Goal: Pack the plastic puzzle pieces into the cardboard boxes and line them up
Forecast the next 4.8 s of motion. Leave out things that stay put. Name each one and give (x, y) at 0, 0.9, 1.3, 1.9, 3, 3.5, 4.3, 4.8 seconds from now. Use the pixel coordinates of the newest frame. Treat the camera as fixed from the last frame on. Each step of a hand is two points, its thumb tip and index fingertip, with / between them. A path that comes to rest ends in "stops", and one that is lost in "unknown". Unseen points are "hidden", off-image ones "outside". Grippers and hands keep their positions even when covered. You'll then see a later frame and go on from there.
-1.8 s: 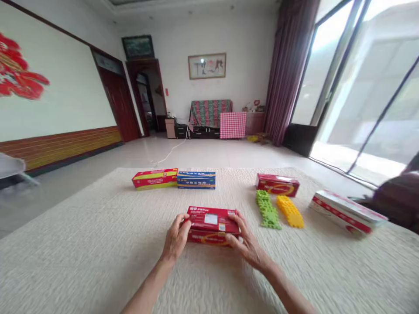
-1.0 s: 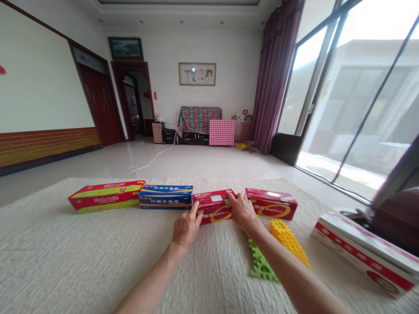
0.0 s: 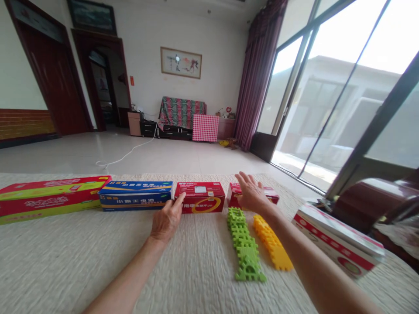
red cardboard battery box: (253, 195) (207, 231) (185, 255) (192, 255) (191, 253) (185, 252) stops
solid green puzzle piece: hidden hidden hidden hidden hidden (245, 261) (246, 259) (250, 249)
left hand: (179, 206)/(183, 194) (170, 216)/(169, 199) (162, 258)/(165, 223) (165, 256)/(167, 219) (170, 234)/(181, 218) (162, 232)/(176, 220) (164, 233)/(177, 218) (154, 225)/(170, 212)
right hand: (243, 197)/(234, 175) (231, 242)/(213, 209) (206, 268)/(191, 237) (218, 243)/(200, 236) unknown

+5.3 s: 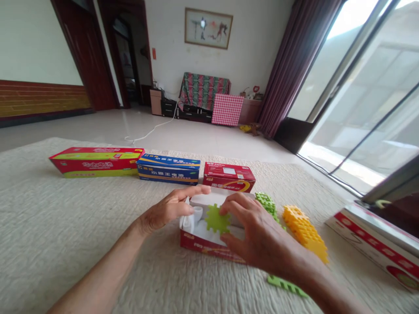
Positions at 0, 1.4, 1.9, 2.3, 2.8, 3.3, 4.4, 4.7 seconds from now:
red cardboard battery box: (215, 231) (215, 232) (215, 231) (215, 231) (223, 233) (223, 234) (224, 235) (218, 234)
solid green puzzle piece: (217, 219) (212, 230) hidden hidden hidden hidden hidden hidden
green lattice puzzle piece: hidden (229, 219) (214, 231) (210, 230) stops
green window puzzle piece: hidden hidden hidden hidden (274, 226) (272, 229) (280, 220) (228, 227)
left hand: (192, 211)/(210, 192) (199, 212)/(212, 196) stops
right hand: (229, 234)/(221, 219) (234, 232)/(227, 209) (227, 230)/(232, 246) (222, 238)/(223, 243) (276, 205)/(271, 209) (277, 237)/(271, 222) (283, 229)/(277, 211) (234, 242)/(229, 220)

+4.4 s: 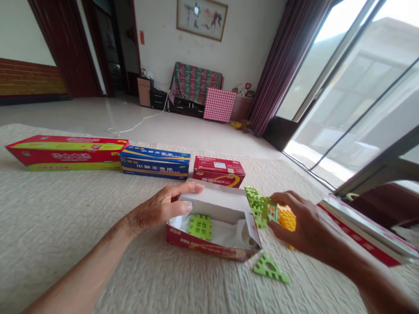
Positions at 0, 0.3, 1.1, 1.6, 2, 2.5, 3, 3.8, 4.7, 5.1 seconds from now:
red cardboard battery box: (213, 229) (207, 228) (208, 228) (206, 228) (211, 230) (212, 231) (212, 230) (211, 230) (207, 231) (205, 233)
green window puzzle piece: (268, 212) (217, 221) (219, 235) (219, 236) (224, 239) (224, 239) (224, 239) (224, 239) hidden hidden
green lattice puzzle piece: hidden hidden hidden hidden (259, 216) (263, 228) (264, 230) (252, 211) (211, 228) (201, 232)
left hand: (189, 208)/(203, 192) (189, 207)/(203, 191) (190, 209)/(203, 192) (191, 210)/(205, 193) (191, 207)/(203, 193) (192, 209)/(205, 193) (184, 197)/(199, 188) stops
right hand: (270, 221)/(265, 204) (223, 235)/(218, 214) (234, 237)/(236, 252) (236, 234)/(240, 245) (266, 208)/(259, 205) (258, 232)/(259, 222) (264, 235)/(255, 224) (255, 225)/(248, 200) (214, 236)/(212, 228) (208, 243)/(210, 228)

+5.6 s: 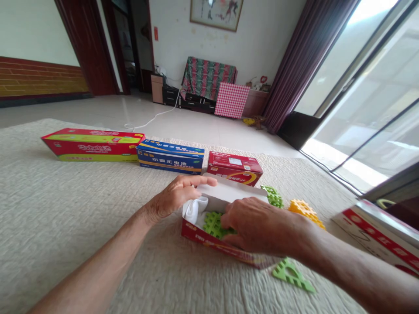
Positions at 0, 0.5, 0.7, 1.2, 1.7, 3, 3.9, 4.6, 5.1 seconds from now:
green lattice puzzle piece: (217, 225) (217, 226) (214, 225) (242, 239) stops
green lattice puzzle piece: hidden hidden hidden hidden (275, 206) (276, 202) (213, 224) stops
right hand: (228, 236)/(236, 235) (230, 228)/(231, 231) (226, 220)/(226, 227) (240, 209)/(238, 213) (289, 201)/(281, 194) (286, 196)/(283, 196) (306, 227)/(305, 235) (271, 200)/(253, 179) (270, 201)/(256, 189)

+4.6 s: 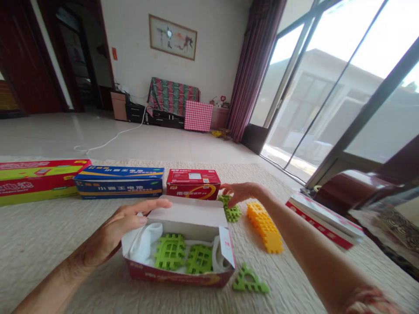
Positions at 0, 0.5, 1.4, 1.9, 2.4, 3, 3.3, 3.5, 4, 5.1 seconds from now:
green square puzzle piece: (230, 208) (231, 208) (232, 210) (198, 244) (190, 256) (197, 256) (197, 256) (197, 256) hidden hidden
green frame puzzle piece: hidden hidden hidden hidden (228, 212) (228, 212) (233, 211) (228, 199) (165, 252) (165, 252)
right hand: (230, 208)/(215, 190) (230, 209)/(218, 200) (237, 211)/(230, 203) (202, 260)/(197, 242) (196, 264)/(206, 279) (230, 208)/(223, 201) (236, 212)/(227, 204) (227, 207)/(222, 196) (181, 245)/(178, 225) (203, 252)/(196, 230)

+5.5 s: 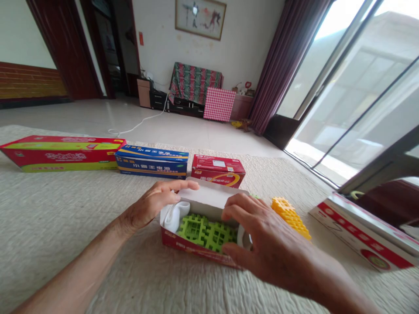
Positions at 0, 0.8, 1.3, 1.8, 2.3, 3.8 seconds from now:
green window puzzle piece: hidden (256, 203) (257, 187) (192, 224) stops
green square puzzle piece: hidden hidden (255, 206) (255, 206) (255, 206) (217, 226)
right hand: (227, 245)/(225, 228) (265, 201)/(250, 189) (256, 196)/(251, 183) (200, 234)/(199, 213) (260, 203)/(250, 193) (225, 237)/(223, 222)

